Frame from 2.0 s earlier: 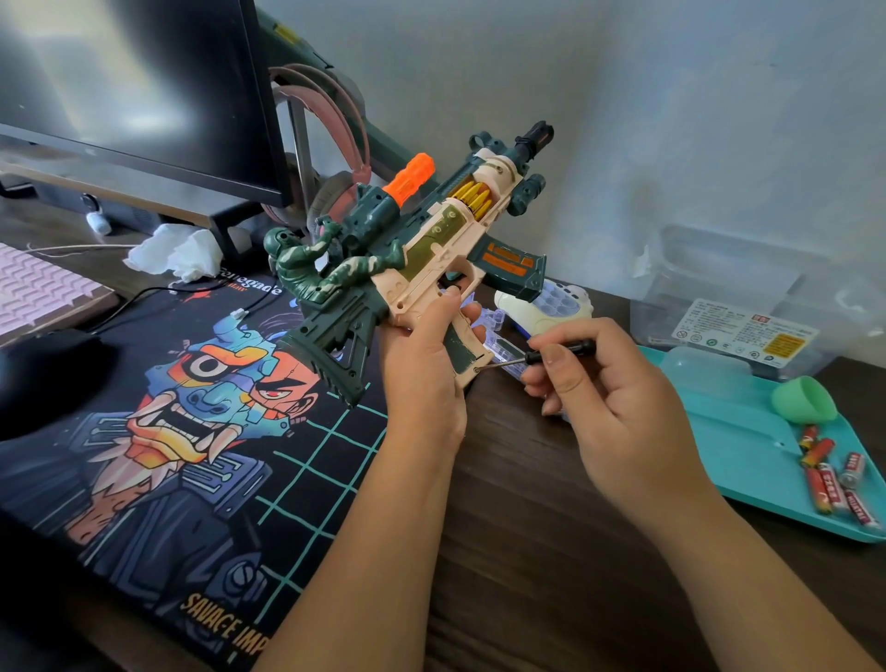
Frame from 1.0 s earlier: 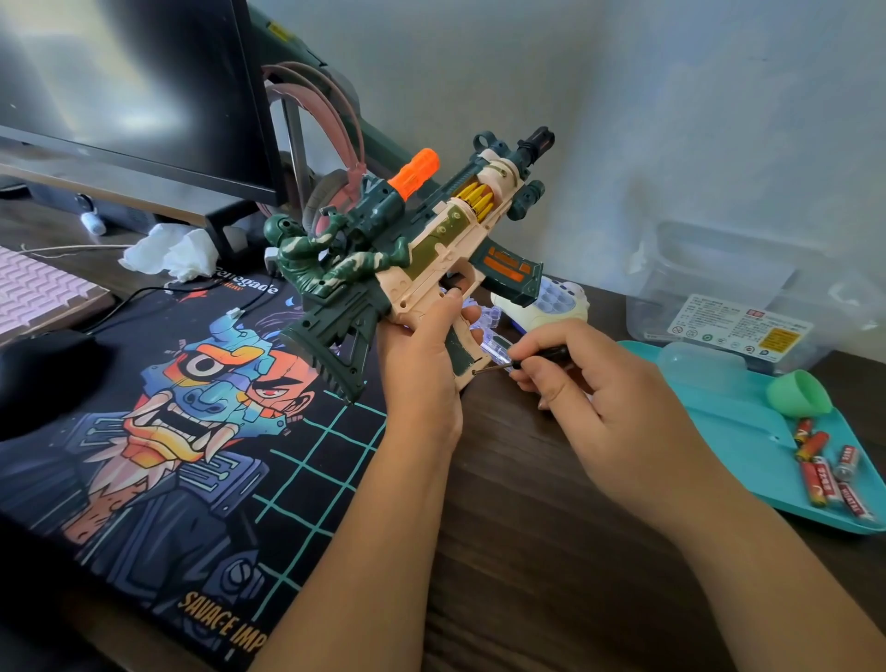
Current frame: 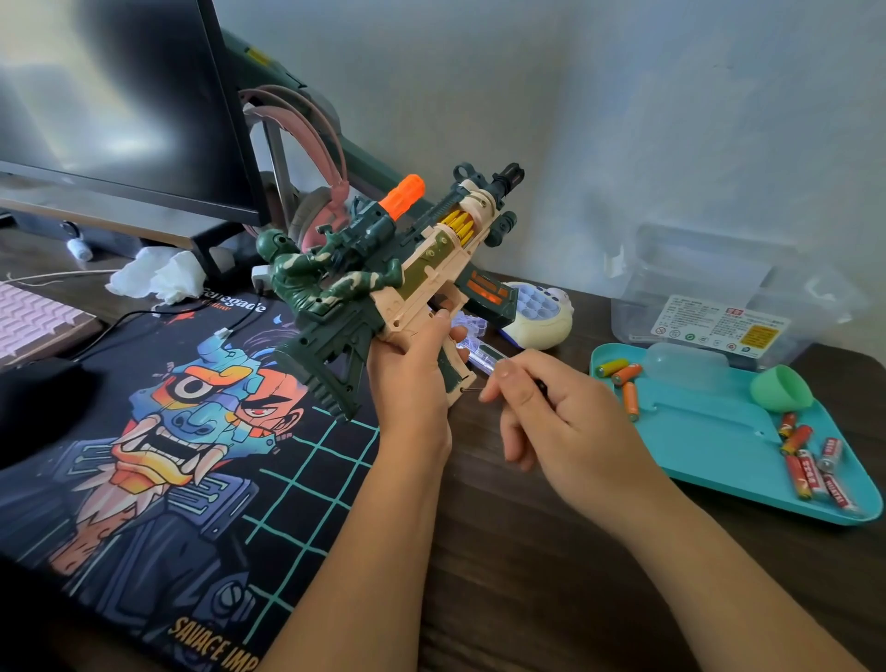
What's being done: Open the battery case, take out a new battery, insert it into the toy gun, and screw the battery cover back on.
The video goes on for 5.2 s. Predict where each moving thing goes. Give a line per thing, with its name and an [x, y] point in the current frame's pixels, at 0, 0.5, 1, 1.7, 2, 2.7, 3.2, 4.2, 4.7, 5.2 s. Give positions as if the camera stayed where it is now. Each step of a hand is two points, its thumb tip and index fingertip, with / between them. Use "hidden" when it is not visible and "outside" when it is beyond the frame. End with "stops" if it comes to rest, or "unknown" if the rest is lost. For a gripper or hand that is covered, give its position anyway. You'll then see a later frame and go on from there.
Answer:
green and tan toy gun: [408, 281] [415, 282] [413, 283] [411, 280] [418, 281] stops
small black screwdriver: [523, 380] [528, 381] [503, 377] [511, 365] [517, 372] [511, 378] [510, 372] [513, 379] [515, 374] [514, 371]
right hand: [504, 355]/[479, 400] [494, 367]/[473, 390] [515, 357]/[484, 354] [522, 354]/[502, 352] [516, 357]/[508, 349] [514, 357]/[514, 364] [526, 353]/[495, 359] [521, 361]/[510, 371] [514, 363]/[496, 362] [512, 369]/[501, 363]

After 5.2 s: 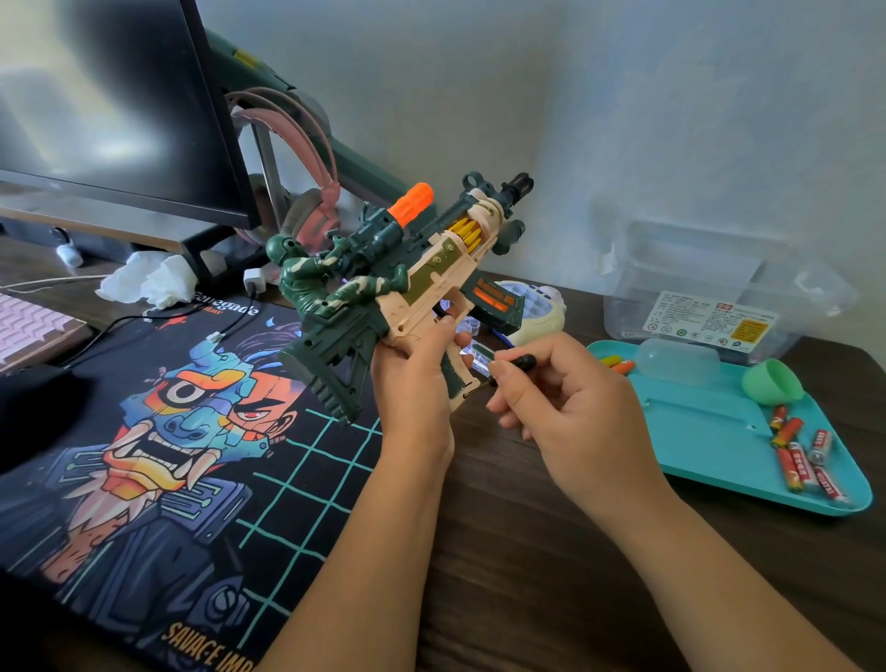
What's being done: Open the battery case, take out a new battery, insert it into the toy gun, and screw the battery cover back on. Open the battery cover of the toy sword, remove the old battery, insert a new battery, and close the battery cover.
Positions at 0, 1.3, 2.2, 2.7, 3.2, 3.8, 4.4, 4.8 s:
green and tan toy gun: [413, 285] [387, 281] [381, 282] [313, 362] [273, 391] [283, 397] stops
small black screwdriver: [504, 370] [562, 364] [537, 394] [481, 404] [488, 424] [527, 414] [633, 401] [608, 408]
clear purple snowflake toy sword: [469, 333] [469, 333] [469, 333] [469, 333] [469, 333] [469, 333] [464, 318] [440, 313]
clear sword battery cover: hidden hidden hidden [544, 403] [544, 403] [544, 403] [549, 387] [511, 396]
left hand: [450, 321]/[433, 303] [430, 317]/[415, 304] [427, 318]/[412, 302] [356, 382]/[343, 364] [317, 374]/[357, 395] [478, 377]/[484, 400] [508, 343]/[509, 376] [484, 353]/[496, 355]
right hand: [501, 368]/[491, 362] [590, 329]/[568, 348] [555, 360]/[538, 377] [487, 415]/[478, 418] [500, 441]/[484, 442] [535, 428]/[524, 406] [637, 404]/[640, 373] [617, 408]/[611, 382]

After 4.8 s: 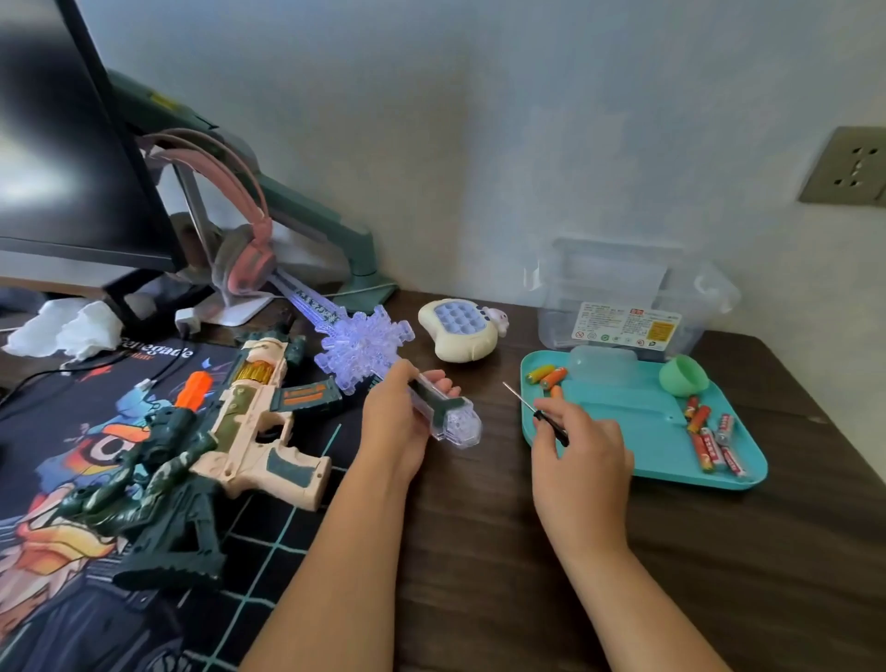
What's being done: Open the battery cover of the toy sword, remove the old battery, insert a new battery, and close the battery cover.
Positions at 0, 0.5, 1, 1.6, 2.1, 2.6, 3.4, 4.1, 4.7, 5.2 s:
small black screwdriver: [541, 416] [554, 419] [568, 423] stops
clear purple snowflake toy sword: [363, 346] [364, 325] [384, 335] [413, 352] [474, 388] [526, 450] [407, 267] [403, 301] [383, 315] [394, 274]
clear sword battery cover: [451, 414] [467, 422] [476, 445] [531, 492] [624, 542] [683, 628] [544, 445] hidden hidden hidden
dark purple battery: hidden hidden hidden hidden hidden hidden [503, 429] [482, 442] [489, 438] [514, 496]
left hand: [423, 375]/[434, 376] [403, 348]/[426, 360] [445, 362]/[457, 365] [458, 371]/[463, 378] [512, 403]/[516, 413] [552, 448]/[553, 449] [464, 318]/[456, 309] [453, 344]/[451, 340] [433, 348]/[432, 348] [421, 322]/[434, 334]
right hand: [547, 415]/[540, 391] [521, 389]/[511, 387] [478, 411]/[468, 444] [507, 459]/[480, 459] [596, 520]/[547, 495] [651, 597]/[590, 555] [553, 434]/[539, 418] [497, 467]/[480, 445] [514, 432]/[490, 426] [500, 461]/[480, 452]

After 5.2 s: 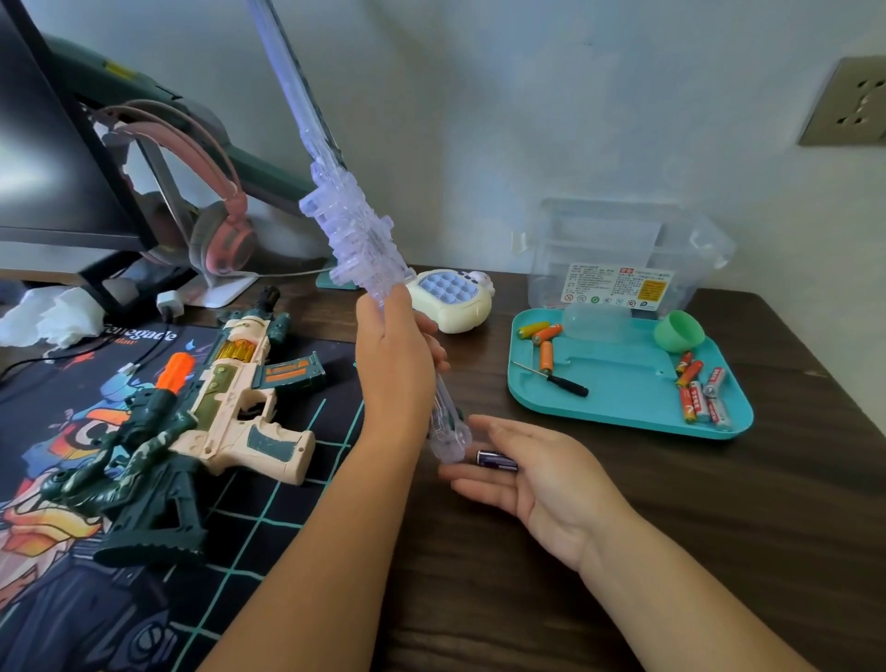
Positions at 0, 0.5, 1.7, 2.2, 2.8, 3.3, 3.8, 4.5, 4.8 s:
clear purple snowflake toy sword: [354, 231] [458, 221] [317, 246] [320, 257] [331, 272] [326, 274] [325, 274] [354, 283] [374, 287]
dark purple battery: [496, 460] [489, 460] [530, 553] [534, 435] [538, 354] [517, 345] stops
dark purple battery: hidden hidden [489, 608] [541, 334] [479, 342] [479, 342] [546, 311] [537, 333] [537, 333]
dark purple battery: hidden hidden hidden hidden [557, 346] [546, 351] [533, 357] stops
left hand: [397, 288]/[412, 300] [488, 298]/[452, 293] [387, 288]/[388, 294] [386, 298]/[396, 293] [391, 306]/[401, 301] [385, 306]/[396, 302] [385, 308]/[392, 302] [418, 307]/[429, 306] [438, 313]/[446, 309]
right hand: [485, 426]/[465, 419] [479, 396]/[456, 392] [492, 605]/[447, 573] [543, 333]/[551, 334] [545, 348]/[530, 311] [494, 330]/[501, 320] [545, 313]/[545, 326] [559, 332]/[549, 354] [588, 336]/[575, 329]

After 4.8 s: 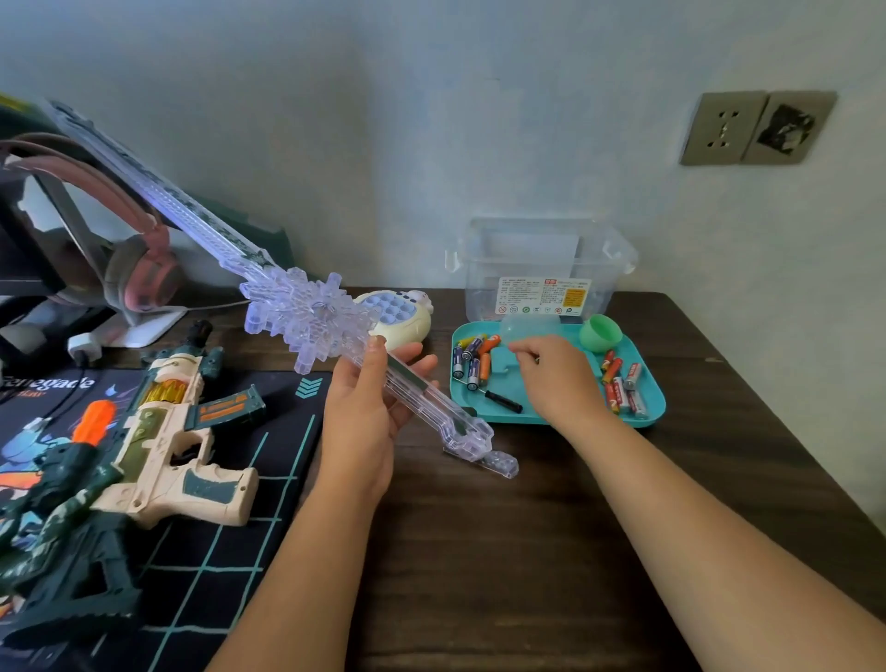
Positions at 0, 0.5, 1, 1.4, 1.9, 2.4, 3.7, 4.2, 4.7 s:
clear purple snowflake toy sword: [310, 317] [365, 301] [378, 316] [367, 319] [351, 317] [334, 322] [350, 324] [313, 306] [315, 327]
red and silver battery: [622, 392] [622, 392] hidden hidden hidden hidden [652, 333] [479, 357] [471, 359]
red and silver battery: [637, 402] [637, 402] hidden hidden hidden hidden [665, 347] [526, 391] [526, 408]
left hand: [376, 338]/[384, 332] [436, 329]/[439, 326] [442, 340]/[446, 329] [436, 342]/[441, 331] [419, 338]/[425, 330] [408, 338]/[415, 329] [422, 340]/[425, 330] [387, 330]/[392, 322] [380, 353]/[395, 342]
right hand: [522, 345]/[510, 339] [629, 371]/[647, 364] [625, 391]/[631, 380] [606, 393]/[625, 367] [591, 353]/[601, 350] [489, 370]/[514, 358] [638, 323]/[627, 324] [490, 351]/[474, 357] [494, 364]/[464, 369]

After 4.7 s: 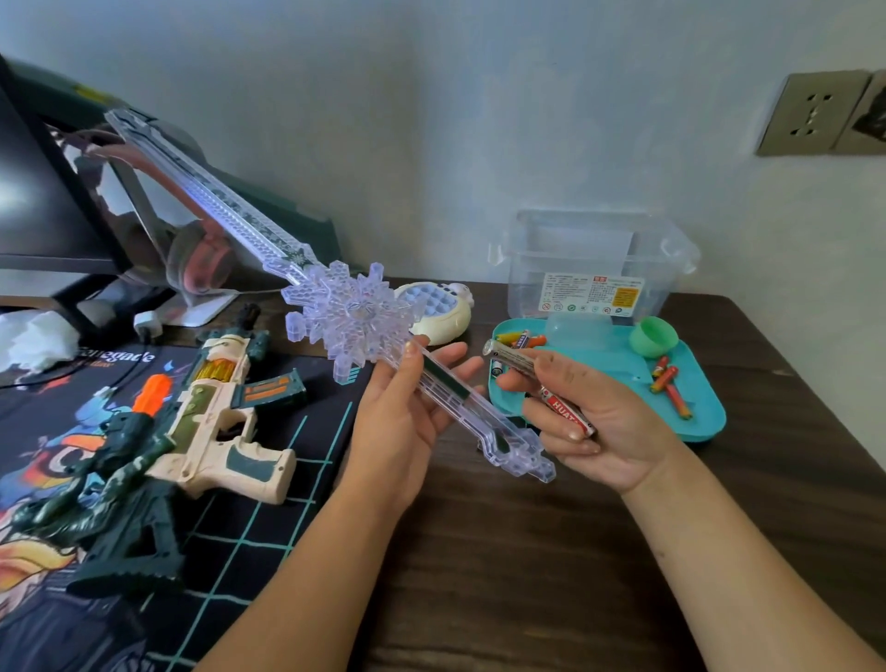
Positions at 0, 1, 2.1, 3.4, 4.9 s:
clear purple snowflake toy sword: [353, 316] [370, 318] [444, 397] [416, 364] [351, 334]
red and silver battery: [509, 356] [505, 418] [609, 469] [550, 415] hidden
red and silver battery: [566, 412] [568, 399] [663, 458] [604, 399] [535, 371]
left hand: [416, 345]/[432, 334] [438, 346]/[461, 337] [525, 405]/[562, 408] [489, 366]/[534, 375] [423, 362]/[441, 348]
right hand: [534, 363]/[501, 366] [511, 465]/[528, 412] [624, 520]/[592, 481] [571, 464]/[550, 422] [503, 346]/[497, 340]

